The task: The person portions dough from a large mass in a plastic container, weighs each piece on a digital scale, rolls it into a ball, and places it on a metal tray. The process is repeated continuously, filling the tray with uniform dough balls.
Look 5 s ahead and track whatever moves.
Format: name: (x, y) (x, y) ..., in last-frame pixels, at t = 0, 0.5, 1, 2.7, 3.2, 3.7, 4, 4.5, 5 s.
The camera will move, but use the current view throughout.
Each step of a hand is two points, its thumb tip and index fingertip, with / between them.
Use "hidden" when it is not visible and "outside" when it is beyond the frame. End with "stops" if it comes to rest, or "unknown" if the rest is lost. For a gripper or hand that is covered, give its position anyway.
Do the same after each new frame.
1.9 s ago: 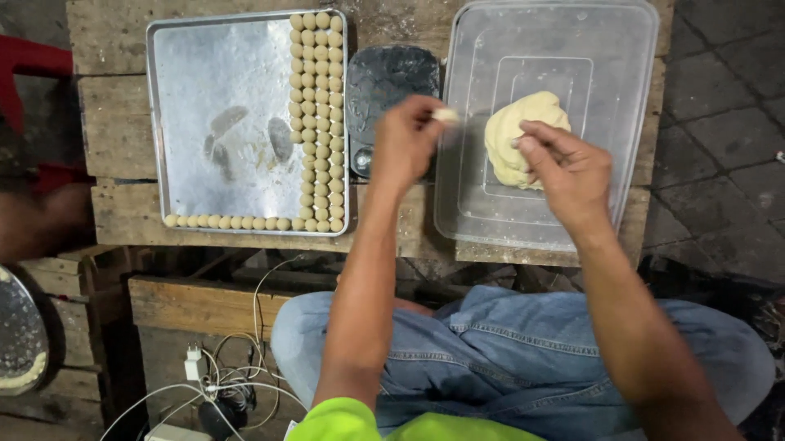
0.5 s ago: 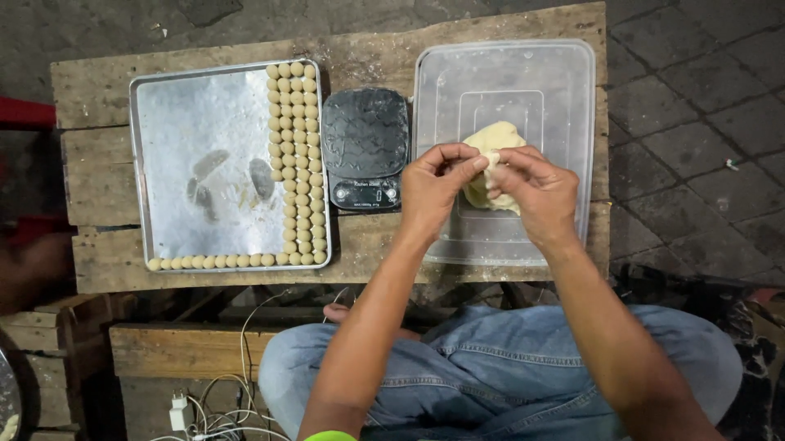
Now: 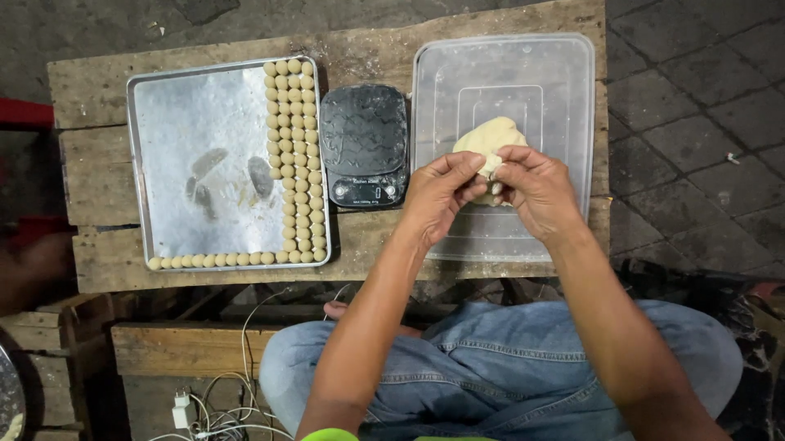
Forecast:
small dough ball: (489, 165) (482, 159) (491, 180) hidden hidden hidden (399, 163) (266, 184) (273, 187)
left hand: (478, 158)/(477, 156) (487, 156)/(482, 143) (479, 169)/(484, 179) (500, 190)/(538, 193) (449, 203)/(496, 135) (502, 197)/(515, 196) (411, 170)/(407, 154) (267, 188)/(259, 176) (265, 197)/(260, 174)
right hand: (495, 170)/(497, 154) (482, 167)/(490, 157) (488, 186)/(493, 163) (544, 156)/(541, 137) (469, 254)/(471, 195) (502, 192)/(523, 126) (553, 180)/(565, 128) (564, 170)/(559, 158) (548, 172)/(546, 161)

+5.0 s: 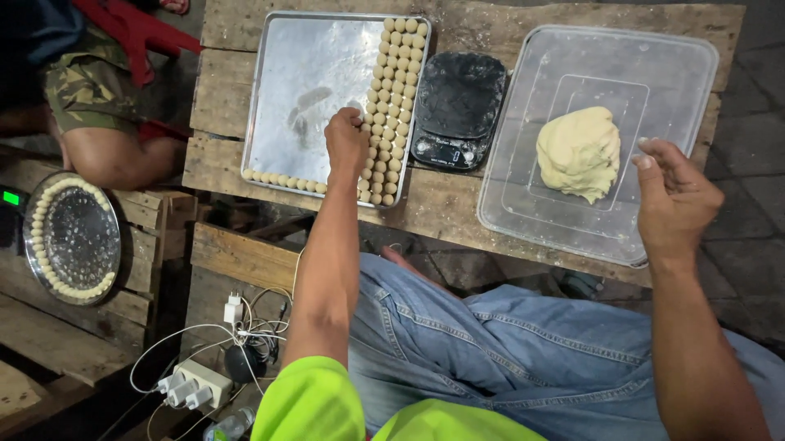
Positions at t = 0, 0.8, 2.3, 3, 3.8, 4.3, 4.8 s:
small dough ball: hidden hidden (586, 161) (463, 112) (463, 112) (463, 112) (471, 107)
left hand: (357, 134)/(358, 113) (564, 207)/(594, 152) (574, 171)/(582, 154) (494, 170)/(477, 160) (526, 298)/(525, 287) (444, 138)/(442, 129) (472, 100)/(454, 92)
right hand: (644, 156)/(645, 145) (592, 187)/(618, 153) (630, 168)/(617, 147) (648, 161)/(642, 153) (584, 248)/(588, 236) (568, 253)/(573, 240) (566, 247)/(569, 237)

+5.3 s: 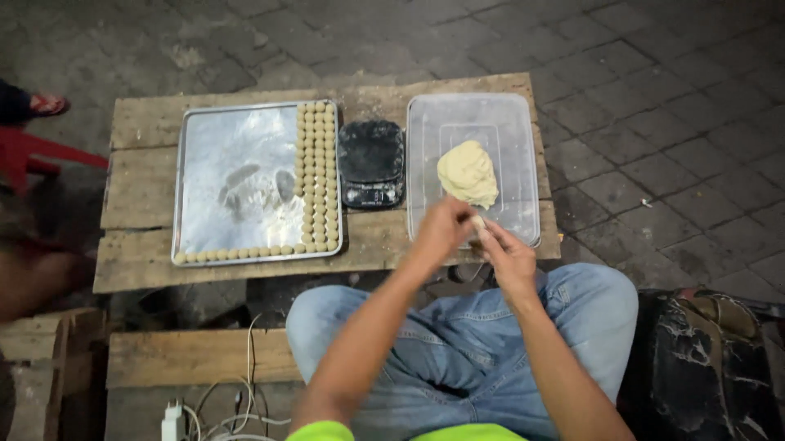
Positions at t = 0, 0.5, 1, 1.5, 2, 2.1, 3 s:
small dough ball: (478, 224) (504, 227) (499, 224) (479, 217) (497, 225) (493, 222) (490, 214)
left hand: (471, 219)/(473, 211) (493, 229)/(494, 223) (495, 226)/(492, 233) (483, 217)/(481, 210) (482, 217)/(485, 218) (479, 214)/(485, 218) (476, 214)/(479, 215)
right hand: (484, 233)/(488, 223) (508, 236)/(508, 226) (497, 233)/(505, 225) (479, 234)/(486, 223) (503, 229)/(507, 220) (497, 228)/(505, 217) (492, 222)/(497, 211)

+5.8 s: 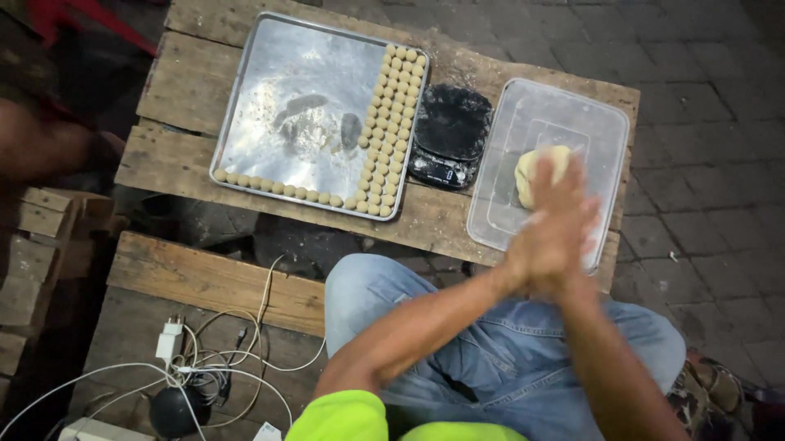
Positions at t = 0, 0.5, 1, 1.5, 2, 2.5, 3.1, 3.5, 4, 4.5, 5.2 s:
small dough ball: hidden hidden hidden (353, 123) hidden hidden hidden hidden hidden (352, 150) (353, 149)
left hand: (537, 197)/(573, 171) (552, 180)/(569, 158) (531, 196)/(534, 197) (365, 130)/(359, 116) (345, 151)/(339, 141) (349, 142)/(342, 116) (368, 135)/(365, 102) (375, 110)/(367, 80) (378, 99)/(368, 72) (348, 127)/(333, 108) (352, 152)/(351, 132)
right hand: (578, 213)/(579, 165) (571, 195)/(571, 139) (583, 210)/(607, 169) (535, 280)/(550, 261) (539, 278)/(550, 262) (539, 279)/(546, 266) stops

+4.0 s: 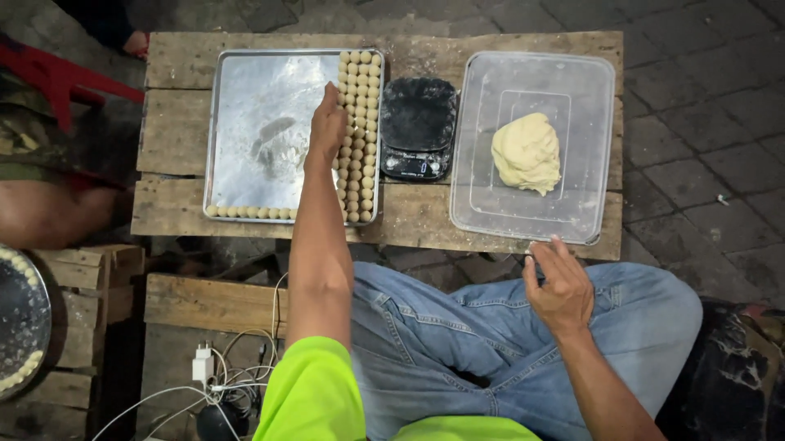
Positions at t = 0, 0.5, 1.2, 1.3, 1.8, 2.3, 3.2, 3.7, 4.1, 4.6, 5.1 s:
large dough mass: (526, 153) (526, 153) (526, 153) (526, 153) (526, 153) (526, 153) (530, 96) (527, 105) (542, 138) (555, 155) (547, 147)
left hand: (339, 109)/(327, 84) (323, 140)/(306, 125) (334, 163)/(329, 144) (334, 162)/(330, 145) (426, 170)/(413, 145) (503, 231)/(507, 204) (506, 232)/(510, 204) (503, 224)/(508, 204) stops
right hand: (533, 258)/(533, 247) (532, 259)/(533, 248) (531, 258)/(534, 249) (531, 258)/(534, 249) (554, 217)/(567, 208) (532, 182)/(560, 161) (518, 69)/(539, 67) (495, 125)/(528, 73) (521, 148)/(569, 129) (547, 159)/(572, 134) (523, 167)/(553, 122)

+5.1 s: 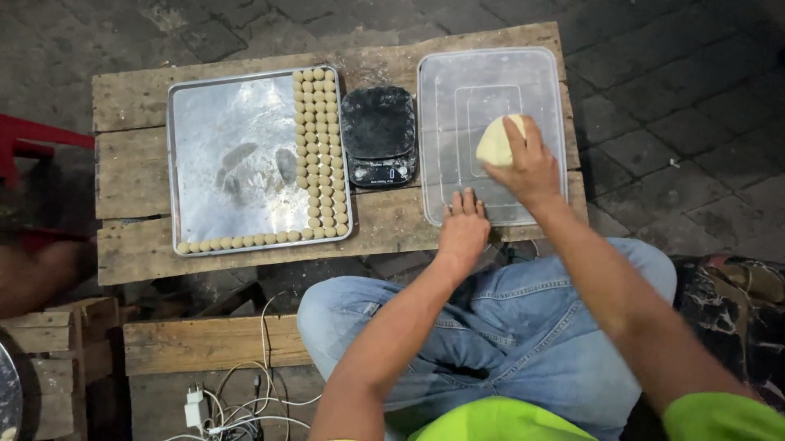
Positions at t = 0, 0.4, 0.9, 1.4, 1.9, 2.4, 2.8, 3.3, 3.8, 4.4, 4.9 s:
small dough piece: hidden hidden hidden hidden hidden (514, 179) (518, 187) (428, 127) (386, 133) stops
left hand: (479, 220)/(479, 202) (475, 220)/(477, 204) (476, 221)/(477, 202) (484, 195)/(482, 166) (482, 189)/(509, 155) (478, 191)/(505, 158) (505, 192)/(512, 171) (428, 138)/(429, 131) (430, 182)/(433, 172) (444, 194)/(446, 194) (391, 135)/(383, 133)
right hand: (485, 164)/(505, 118) (476, 164)/(504, 126) (484, 117)/(494, 113) (507, 162)/(529, 138) (507, 161)/(514, 153) (514, 186)/(520, 159) (528, 190)/(528, 176) (567, 175)/(570, 166) (568, 191)/(567, 178) (572, 182)/(573, 167) (522, 184)/(521, 175)

